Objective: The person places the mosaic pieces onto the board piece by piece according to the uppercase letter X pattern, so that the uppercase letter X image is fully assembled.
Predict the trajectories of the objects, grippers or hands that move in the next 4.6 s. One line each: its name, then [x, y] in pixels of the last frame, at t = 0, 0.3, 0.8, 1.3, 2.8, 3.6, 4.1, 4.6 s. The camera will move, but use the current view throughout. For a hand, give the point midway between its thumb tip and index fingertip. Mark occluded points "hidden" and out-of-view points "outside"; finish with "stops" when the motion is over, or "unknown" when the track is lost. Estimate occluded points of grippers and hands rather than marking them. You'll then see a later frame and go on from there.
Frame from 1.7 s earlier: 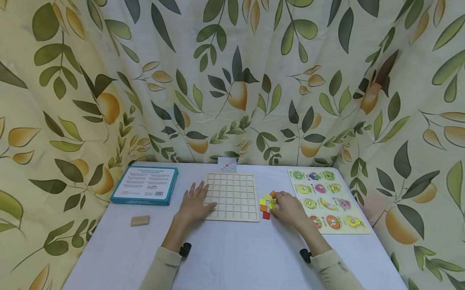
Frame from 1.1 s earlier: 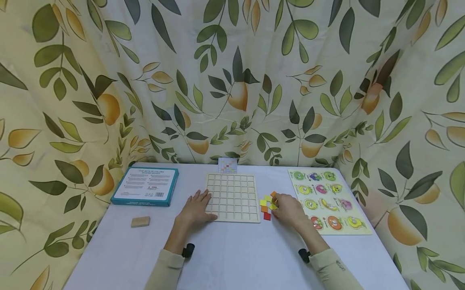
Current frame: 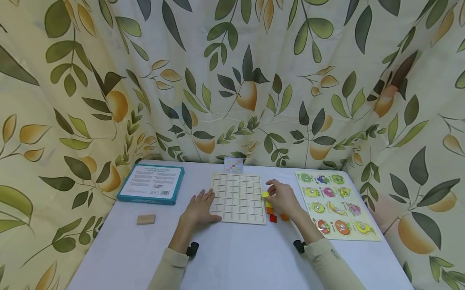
yellow square tile: [265, 195] [260, 191] [251, 185] [243, 183] [223, 182] stops
right hand: [274, 191] [270, 187] [261, 182] [254, 180] [232, 179] [232, 183] [245, 184] [269, 190]

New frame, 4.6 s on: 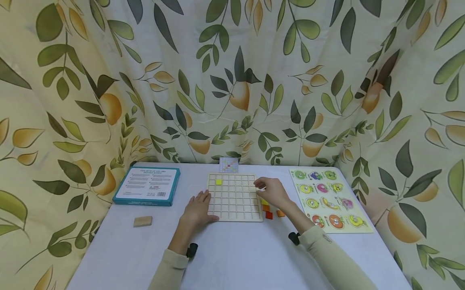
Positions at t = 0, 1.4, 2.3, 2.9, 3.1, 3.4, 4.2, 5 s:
yellow square tile: hidden [269, 197] [254, 187] [241, 185] [237, 185] [233, 186] [226, 189] [225, 188]
right hand: [264, 188] [277, 192] [263, 183] [250, 181] [247, 181] [242, 182] [236, 185] [235, 186]

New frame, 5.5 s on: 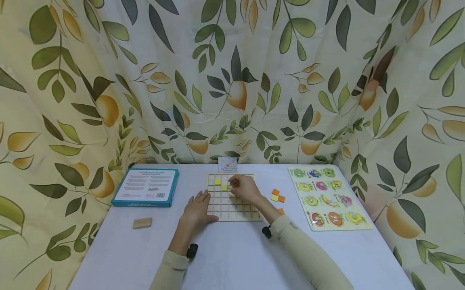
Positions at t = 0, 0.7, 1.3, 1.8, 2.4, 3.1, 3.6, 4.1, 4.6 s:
red square tile: [268, 214] [268, 214] [268, 214] [268, 214] [268, 214] [268, 214] [267, 212] [267, 210] [258, 197]
right hand: [239, 185] [260, 187] [271, 198] [272, 199] [274, 200] [276, 207] [276, 204] [276, 205] [264, 191]

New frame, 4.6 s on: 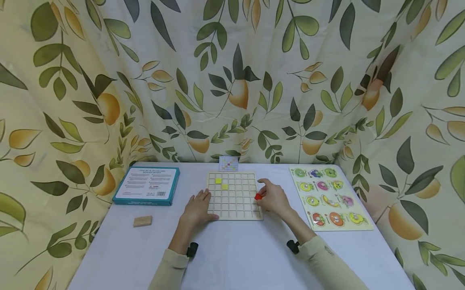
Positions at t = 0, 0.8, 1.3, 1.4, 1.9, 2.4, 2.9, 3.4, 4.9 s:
red square tile: [259, 197] [240, 192] [234, 192] stops
right hand: [265, 191] [247, 186] [242, 186] [241, 186] [239, 187] [240, 187] [247, 186] [264, 187] [273, 190]

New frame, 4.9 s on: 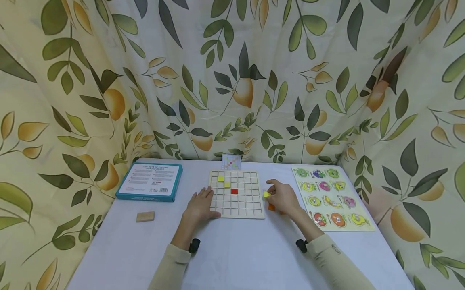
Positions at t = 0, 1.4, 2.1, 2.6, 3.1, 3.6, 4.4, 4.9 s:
yellow square tile: [267, 194] [255, 194] [244, 198] stops
right hand: [276, 190] [262, 189] [253, 192] [250, 192] [250, 193] [250, 193] [271, 189] [286, 192]

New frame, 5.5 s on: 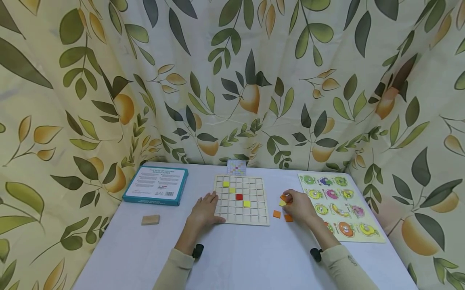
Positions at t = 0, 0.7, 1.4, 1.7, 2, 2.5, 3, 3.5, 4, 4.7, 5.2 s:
yellow square tile: [283, 203] [278, 198] [266, 202] [262, 204] [259, 206] [256, 210] stops
orange square tile: [277, 214] [277, 214] [277, 214] [277, 214] [277, 214] [277, 214] [277, 214] [277, 214] [277, 214] [277, 214] [274, 205]
right hand: [291, 201] [287, 195] [276, 197] [271, 199] [268, 201] [264, 205] [263, 207] [267, 205] [280, 203] [284, 210] [281, 199]

